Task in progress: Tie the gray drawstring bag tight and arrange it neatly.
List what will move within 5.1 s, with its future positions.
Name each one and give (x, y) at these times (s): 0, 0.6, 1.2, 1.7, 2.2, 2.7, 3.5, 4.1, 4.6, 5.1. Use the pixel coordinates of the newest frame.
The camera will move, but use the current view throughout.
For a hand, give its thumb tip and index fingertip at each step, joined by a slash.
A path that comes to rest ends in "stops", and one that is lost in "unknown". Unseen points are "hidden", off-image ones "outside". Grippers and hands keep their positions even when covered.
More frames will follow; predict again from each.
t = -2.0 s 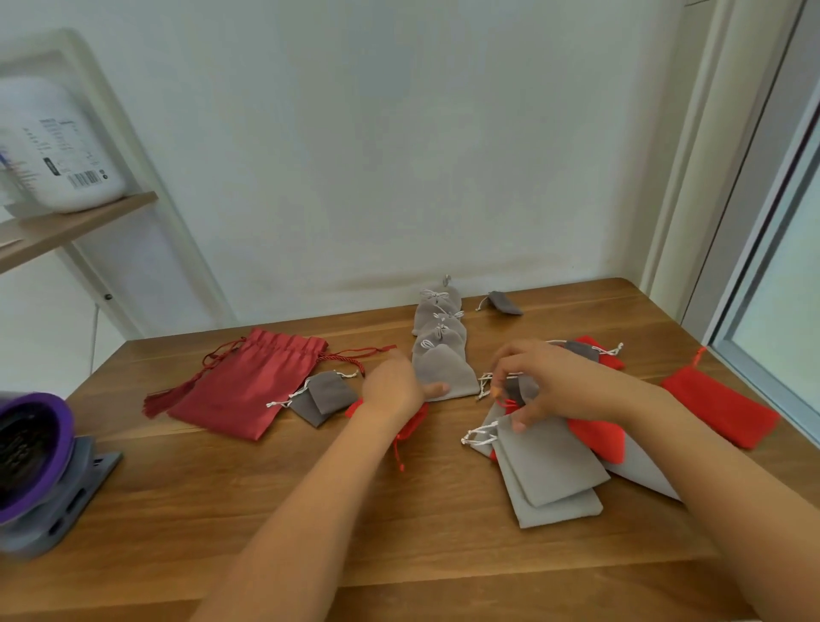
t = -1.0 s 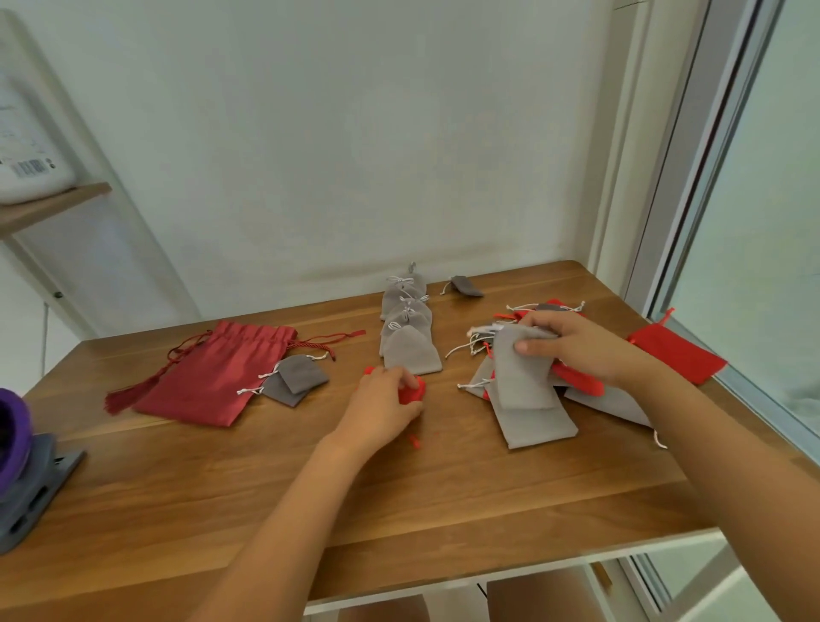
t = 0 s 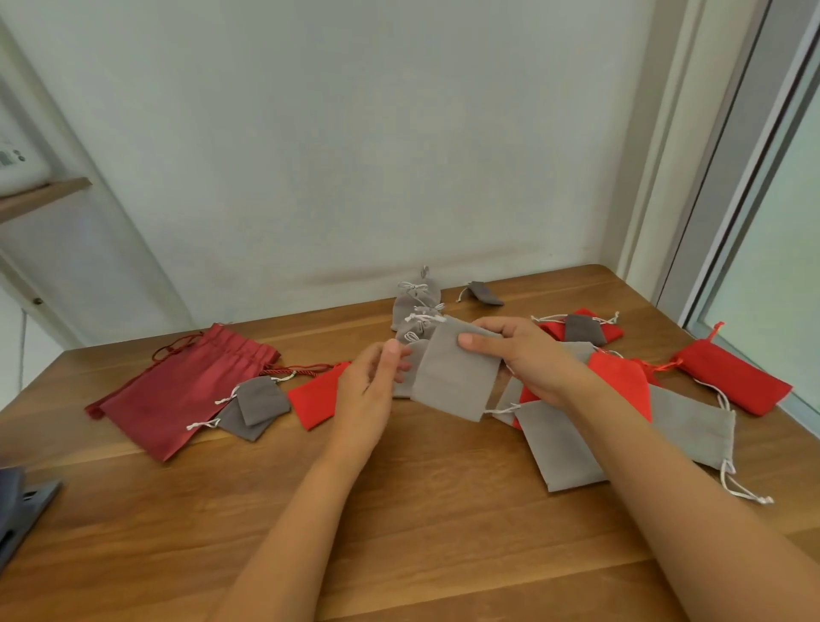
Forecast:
small gray drawstring pouch: (456, 371) (412, 390) (441, 378) (444, 384) (426, 405) (441, 412) (447, 412) (444, 423) (428, 423) (448, 402)
left hand: (398, 339)/(416, 348) (393, 340)/(404, 333) (385, 336)/(401, 335) (379, 341)/(394, 339) (418, 358)/(425, 385) (428, 376)/(431, 393) (429, 370)/(442, 373) (420, 379)/(423, 372) (411, 376)/(419, 367) (406, 370)/(415, 364)
right hand: (458, 336)/(448, 341) (405, 360)/(421, 386) (449, 312)/(473, 344) (462, 322)/(508, 340) (415, 358)/(418, 376) (414, 363)/(407, 366) (416, 373)/(456, 353) (416, 378)/(455, 375) (416, 395)/(447, 389) (420, 379)/(452, 366)

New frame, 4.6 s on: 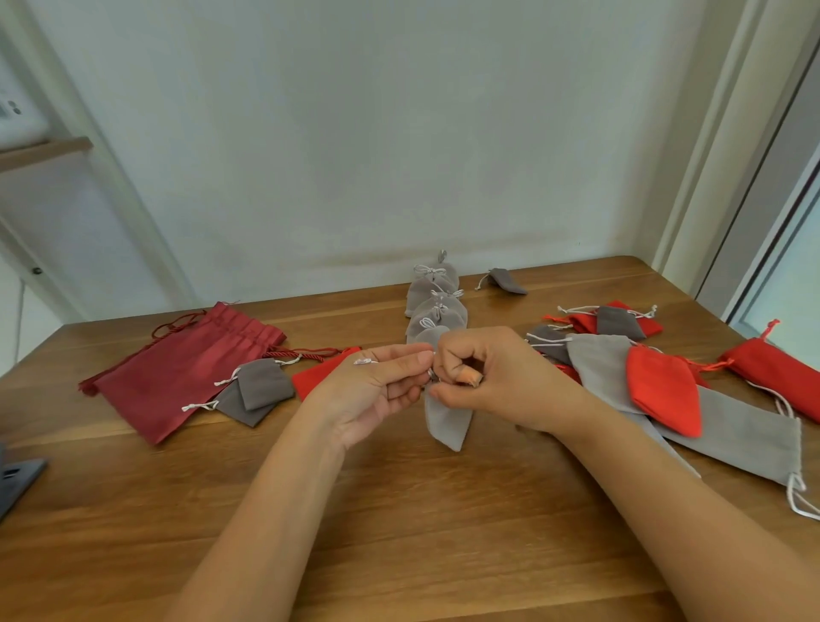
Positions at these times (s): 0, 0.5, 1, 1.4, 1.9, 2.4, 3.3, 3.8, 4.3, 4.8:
small gray drawstring pouch: (448, 415) (471, 393) (455, 354) (474, 396) (460, 393) (455, 395) (453, 408) (475, 398) (455, 397) (446, 397)
left hand: (430, 361)/(439, 352) (423, 356)/(433, 350) (439, 366)/(438, 361) (442, 356)/(441, 347) (432, 347)/(433, 341) (437, 353)/(430, 354) (438, 319)/(439, 338) (449, 339)/(443, 345) (438, 329)/(436, 340) (442, 329)/(441, 342)
right hand: (435, 384)/(471, 378) (439, 366)/(478, 353) (449, 327)/(456, 323) (434, 361)/(437, 349) (439, 350)/(437, 333) (442, 358)/(451, 334) (446, 337)/(462, 325) (446, 325)/(453, 316) (439, 333)/(453, 321) (457, 335)/(445, 324)

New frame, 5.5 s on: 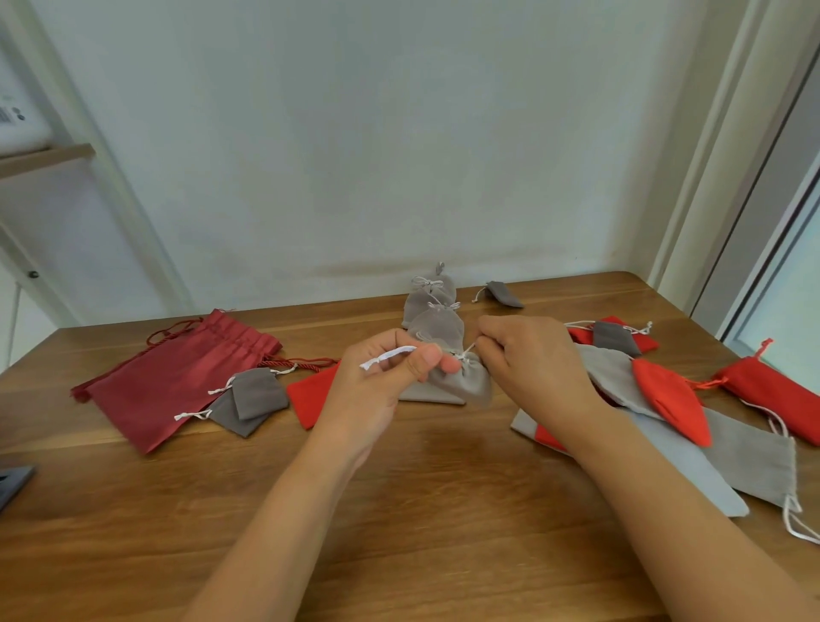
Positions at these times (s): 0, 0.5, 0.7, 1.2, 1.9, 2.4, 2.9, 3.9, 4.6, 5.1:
small gray drawstring pouch: (466, 380) (466, 429) (473, 434) (456, 392) (454, 373) (441, 353) (438, 353) (468, 410) (435, 416) (448, 400)
left hand: (443, 348)/(444, 367) (440, 371)/(450, 387) (457, 382)/(454, 406) (424, 351)/(431, 374) (422, 346)/(439, 371) (411, 358)/(419, 350) (419, 367)/(416, 350) (429, 365)/(432, 355) (430, 365)/(433, 350) (443, 363)/(447, 359)
right hand: (483, 333)/(496, 360) (442, 346)/(442, 381) (447, 344)/(455, 376) (437, 354)/(428, 347) (440, 354)/(433, 346) (441, 342)/(437, 347) (444, 338)/(445, 361) (438, 346)/(445, 345) (439, 371)/(457, 347) (460, 367)/(455, 347)

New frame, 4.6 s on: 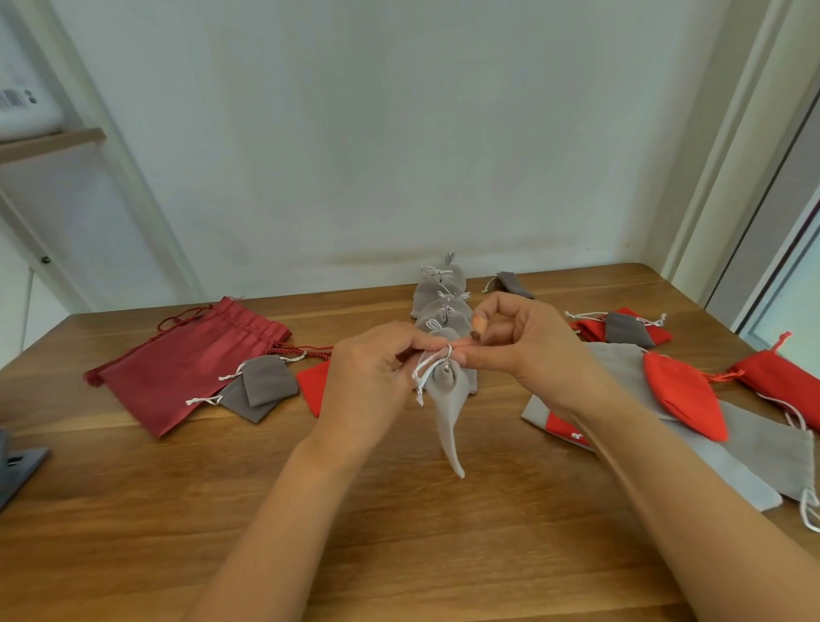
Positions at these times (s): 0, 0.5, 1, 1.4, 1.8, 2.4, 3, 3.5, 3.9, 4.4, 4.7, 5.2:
small gray drawstring pouch: (447, 404) (460, 388) (470, 377) (446, 397) (474, 387) (463, 392) (470, 424) (465, 389) (464, 316) (490, 320) (480, 363) (485, 389)
left hand: (442, 353)/(445, 338) (456, 351)/(460, 347) (443, 331)/(438, 328) (429, 318)/(431, 322) (432, 324)/(439, 330) (435, 339)/(448, 347) (456, 376)/(457, 393) (434, 344)/(445, 345) (432, 348)/(429, 343) (437, 365)/(429, 362) (445, 370)/(440, 365) (454, 364)/(450, 357)
right hand: (451, 359)/(469, 335) (471, 356)/(467, 335) (466, 327)/(458, 335) (447, 352)/(449, 356) (461, 335)/(447, 338) (454, 342)/(452, 340) (442, 363)/(437, 364) (453, 349)/(439, 344) (448, 350)/(436, 349) (436, 363)/(438, 358) (441, 366)/(428, 350) (452, 369)/(459, 368)

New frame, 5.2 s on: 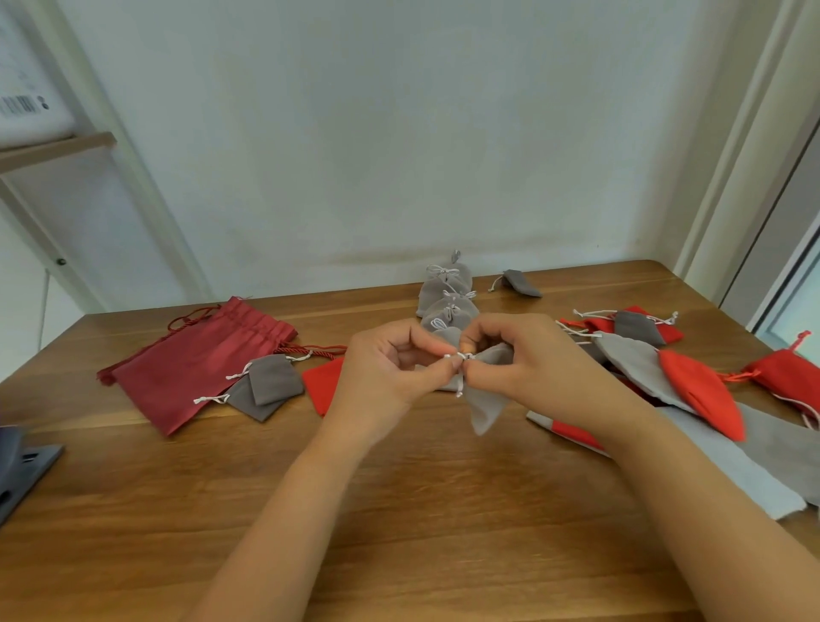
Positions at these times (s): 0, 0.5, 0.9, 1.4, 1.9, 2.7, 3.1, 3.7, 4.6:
small gray drawstring pouch: (487, 390) (485, 399) (500, 395) (472, 413) (476, 427) (485, 404) (476, 396) (488, 401) (463, 400)
left hand: (456, 365)/(452, 357) (454, 367)/(461, 357) (455, 354)/(459, 348) (453, 343)/(455, 333) (458, 352)/(461, 340) (464, 351)/(460, 356) (454, 335)/(455, 343) (459, 351)/(461, 358) (449, 361)/(449, 352)
right hand: (454, 369)/(461, 368) (450, 370)/(455, 370) (468, 318)/(451, 338) (472, 349)/(486, 329) (465, 360)/(500, 340) (486, 351)/(518, 326) (479, 340)/(501, 325) (477, 342)/(492, 329) (466, 342)/(467, 332)

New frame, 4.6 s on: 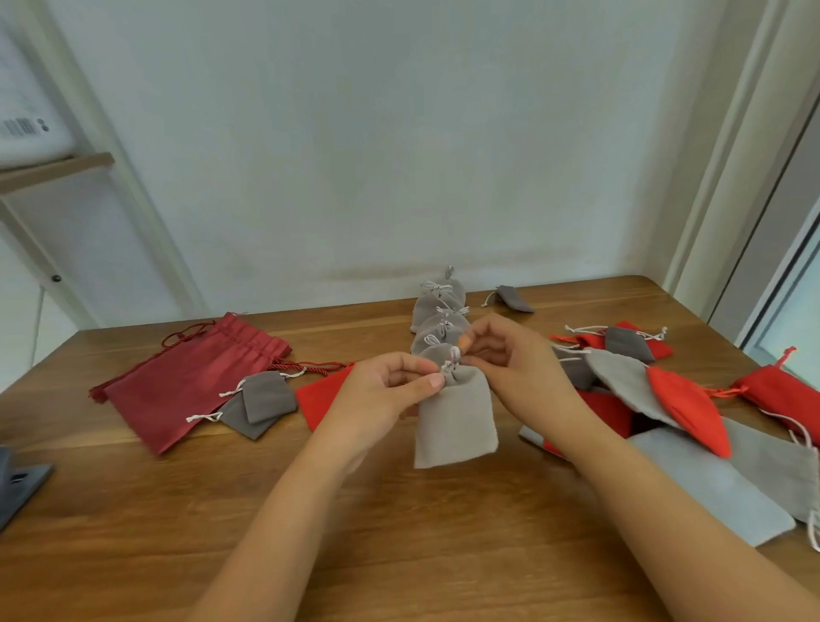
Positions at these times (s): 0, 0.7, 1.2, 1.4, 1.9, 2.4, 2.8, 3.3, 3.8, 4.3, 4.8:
small gray drawstring pouch: (455, 418) (443, 413) (450, 411) (457, 414) (464, 413) (441, 363) (511, 374) (506, 375) (525, 365) (510, 336) (464, 397)
gray drawstring pouch: (625, 381) (625, 381) (634, 430) (620, 402) (604, 302) (444, 372) (535, 346) (543, 405) (558, 393) (565, 371) (492, 445)
left hand: (441, 378)/(441, 369) (435, 380)/(429, 368) (453, 379)/(444, 377) (472, 393)/(462, 396) (475, 398)/(475, 399) (454, 387)/(467, 371) (457, 411)/(450, 382) (444, 387)/(455, 373) (481, 382)/(483, 363) (457, 364)/(470, 366) (445, 356)/(452, 358)
right hand: (458, 360)/(459, 350) (453, 393)/(484, 407) (545, 369)/(574, 360) (602, 402)/(615, 395) (627, 275)/(611, 286) (472, 360)/(457, 360) (572, 321)/(552, 313) (531, 368)/(528, 337) (547, 362)/(556, 343) (538, 333)/(547, 332) (476, 387)/(501, 371)

